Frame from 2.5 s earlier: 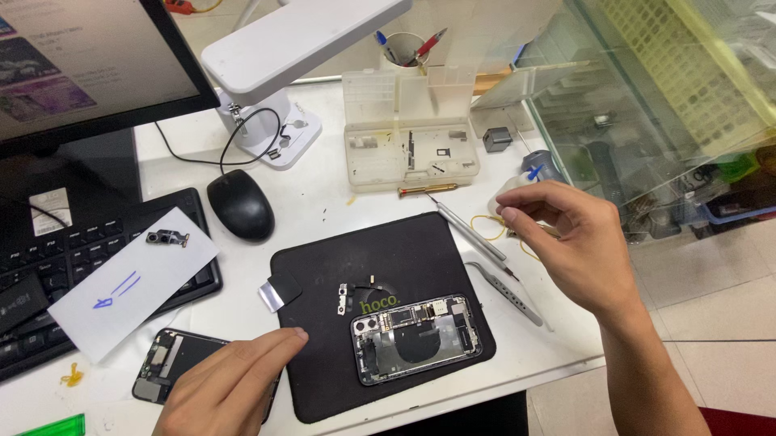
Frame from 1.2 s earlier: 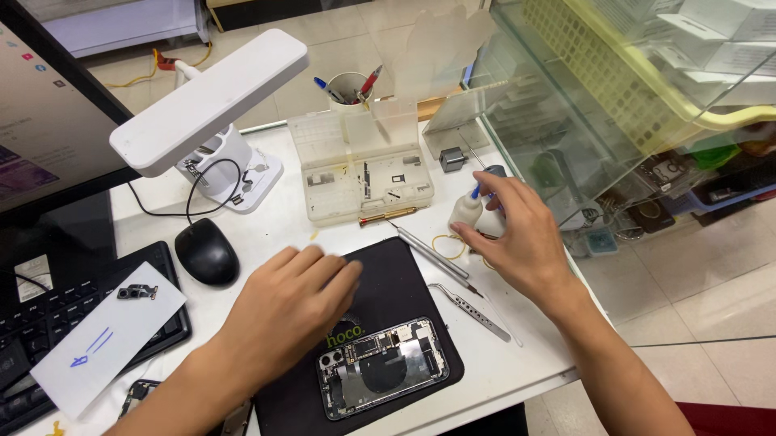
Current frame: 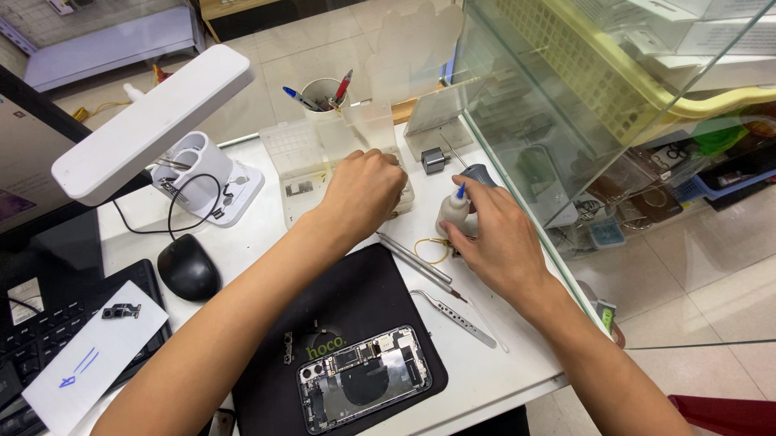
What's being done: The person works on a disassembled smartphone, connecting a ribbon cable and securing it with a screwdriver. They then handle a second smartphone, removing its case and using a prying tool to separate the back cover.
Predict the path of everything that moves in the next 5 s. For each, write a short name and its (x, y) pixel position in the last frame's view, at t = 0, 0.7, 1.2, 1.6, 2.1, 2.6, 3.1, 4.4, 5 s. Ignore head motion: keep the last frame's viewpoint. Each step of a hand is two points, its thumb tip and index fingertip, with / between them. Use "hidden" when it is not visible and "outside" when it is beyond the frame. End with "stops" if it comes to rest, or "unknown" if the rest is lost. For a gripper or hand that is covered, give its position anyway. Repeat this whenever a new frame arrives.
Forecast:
opened smartphone chassis: (364, 379) (364, 379) (364, 379) (364, 379) (364, 379) (364, 379) (355, 380) (343, 386) (313, 379)
left hand: (385, 192)/(382, 193) (305, 258)/(292, 248) (289, 358)/(285, 339) (276, 355)/(272, 340) (273, 364)/(266, 346) (280, 368)/(276, 350) (363, 425)/(351, 344) (360, 433)/(357, 350) (375, 399)/(359, 380)
right hand: (444, 227)/(457, 177) (443, 228)/(462, 178) (439, 214)/(438, 201) (384, 169)/(379, 167) (384, 173)/(378, 169) (395, 174)/(386, 166) (390, 307)/(391, 300) (413, 357)/(409, 354) (399, 396)/(393, 400)

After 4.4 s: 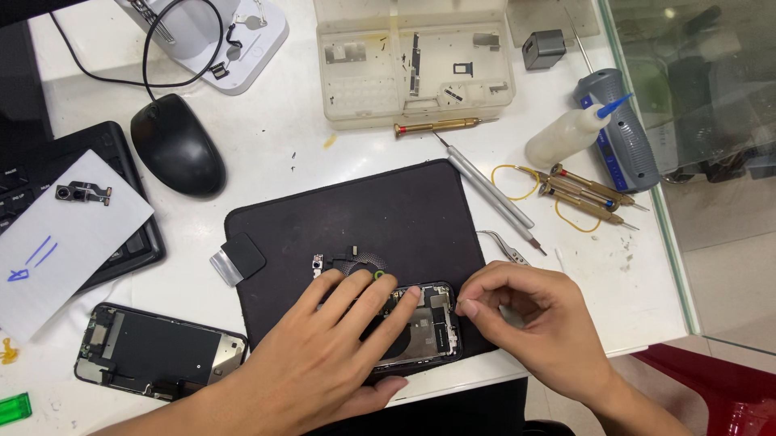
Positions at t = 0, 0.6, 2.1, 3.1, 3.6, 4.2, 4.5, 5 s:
opened smartphone chassis: (386, 332) (378, 350) (378, 350) (378, 350) (382, 341) (387, 336) (386, 339) (378, 340)
tiny metal bracket: hidden hidden hidden (450, 354) (440, 286) (432, 294) (432, 298) (434, 353)
left hand: (401, 384)/(409, 294) (460, 387)/(447, 366) (442, 382)/(438, 364) (438, 361)/(445, 361) (412, 383)/(410, 308) (414, 392)/(407, 306) (416, 390)/(410, 307) (428, 371)/(421, 346)
right hand: (469, 307)/(463, 303) (456, 356)/(448, 359) (458, 362)/(446, 358) (451, 362)/(459, 344) (454, 292)/(447, 281) (444, 301)/(443, 287) (444, 306)/(443, 291) (442, 351)/(446, 333)

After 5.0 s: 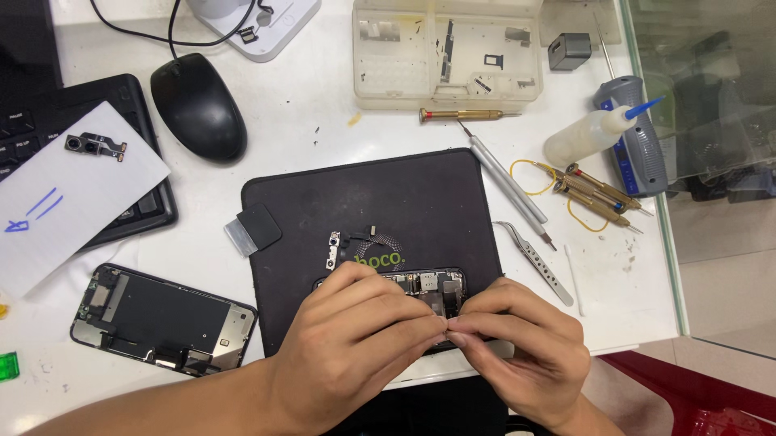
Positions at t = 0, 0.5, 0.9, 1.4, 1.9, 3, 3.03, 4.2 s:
tiny metal bracket: (446, 331) (448, 341) (449, 341) (454, 343) (458, 285) (452, 281) (451, 281) (448, 318)
left hand: (441, 347)/(438, 322) (438, 346)/(440, 331) (442, 346)/(441, 329) (445, 354)/(447, 346) (448, 294)/(446, 296) (442, 276)/(437, 270) (438, 283)/(435, 270) (384, 383)/(435, 325)
right hand: (450, 331)/(457, 313) (446, 340)/(457, 322) (447, 340)/(457, 321) (454, 341)/(468, 330) (467, 294)/(473, 278) (457, 289)/(465, 280) (456, 289)/(465, 281) (468, 329)/(457, 315)

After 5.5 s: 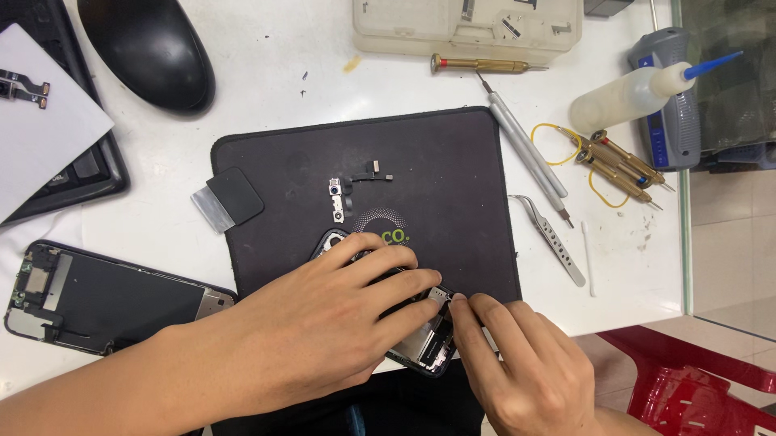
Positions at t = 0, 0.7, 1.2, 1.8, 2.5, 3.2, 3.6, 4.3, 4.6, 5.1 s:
opened smartphone chassis: (383, 303) (384, 301) (391, 304) (389, 295) (386, 291) (390, 288) (389, 290) (382, 289) stops
gold precision screwdriver: (617, 178) (617, 178) (617, 178) (617, 178) (617, 178) (610, 160) (750, 185) outside outside outside
curved metal tweezers: (553, 240) (553, 240) (553, 240) (551, 229) (541, 248) (555, 264) stops
left hand: (382, 357)/(433, 300) (388, 348)/(431, 304) (378, 363)/(435, 304) (378, 356)/(451, 299) (385, 356)/(447, 291) (392, 351)/(447, 285) (397, 348)/(449, 287) (399, 346)/(440, 284) stops
right hand: (459, 315)/(461, 295) (469, 326)/(465, 296) (529, 291)/(532, 273) (535, 230)/(549, 204) (530, 251)/(545, 229) (617, 190)/(631, 161) (716, 169)/(759, 152) outside outside outside

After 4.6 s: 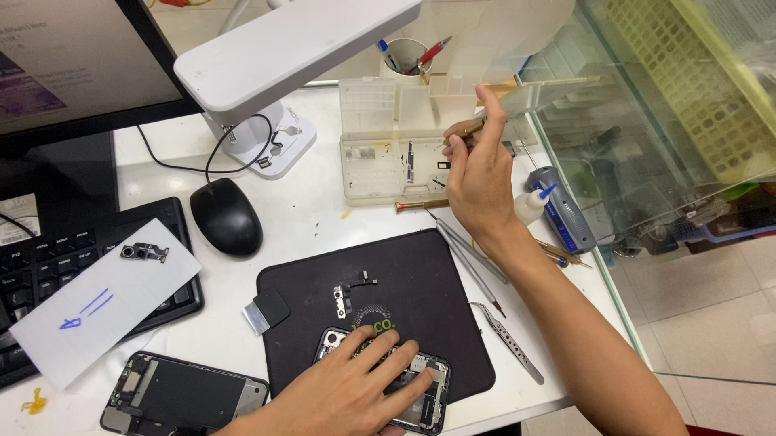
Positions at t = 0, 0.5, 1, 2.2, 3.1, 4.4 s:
gold precision screwdriver: (466, 131) (467, 133) (468, 311) (462, 318) stops
left hand: (403, 435)/(426, 372) outside/(424, 373) (397, 352)/(384, 327) (394, 354)/(385, 349) stops
right hand: (457, 137)/(479, 88) (462, 139)/(486, 88) (460, 318)/(504, 248) (450, 326)/(496, 266) (446, 323)/(486, 265) (448, 328)/(490, 272)

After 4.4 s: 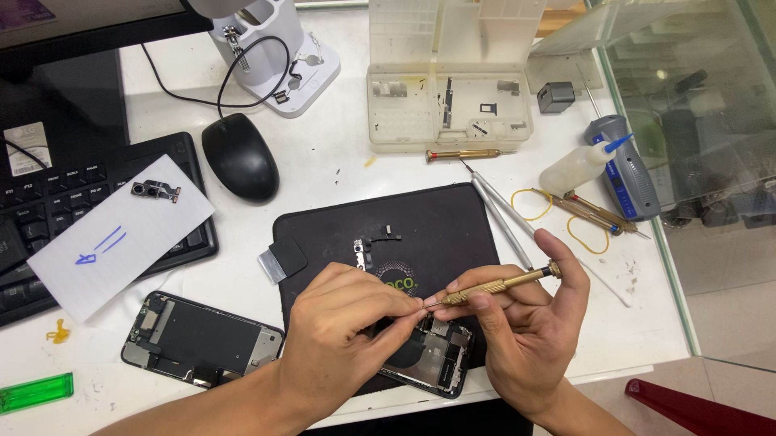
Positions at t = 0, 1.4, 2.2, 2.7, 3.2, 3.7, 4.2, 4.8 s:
gold precision screwdriver: (495, 286) (522, 321) (488, 325) (487, 325) hidden hidden hidden hidden
left hand: (421, 315)/(412, 308) (437, 420)/(439, 335) (432, 419)/(434, 336) (431, 420)/(433, 337) (434, 418)/(441, 342) (435, 419)/(437, 340) (436, 414)/(438, 336) (437, 412)/(437, 335)
right hand: (482, 291)/(539, 233) (502, 329)/(551, 290) (467, 338)/(499, 297) (468, 340)/(496, 294) (463, 342)/(457, 320) (464, 351)/(453, 330) (456, 341)/(456, 317) (460, 344)/(457, 321)

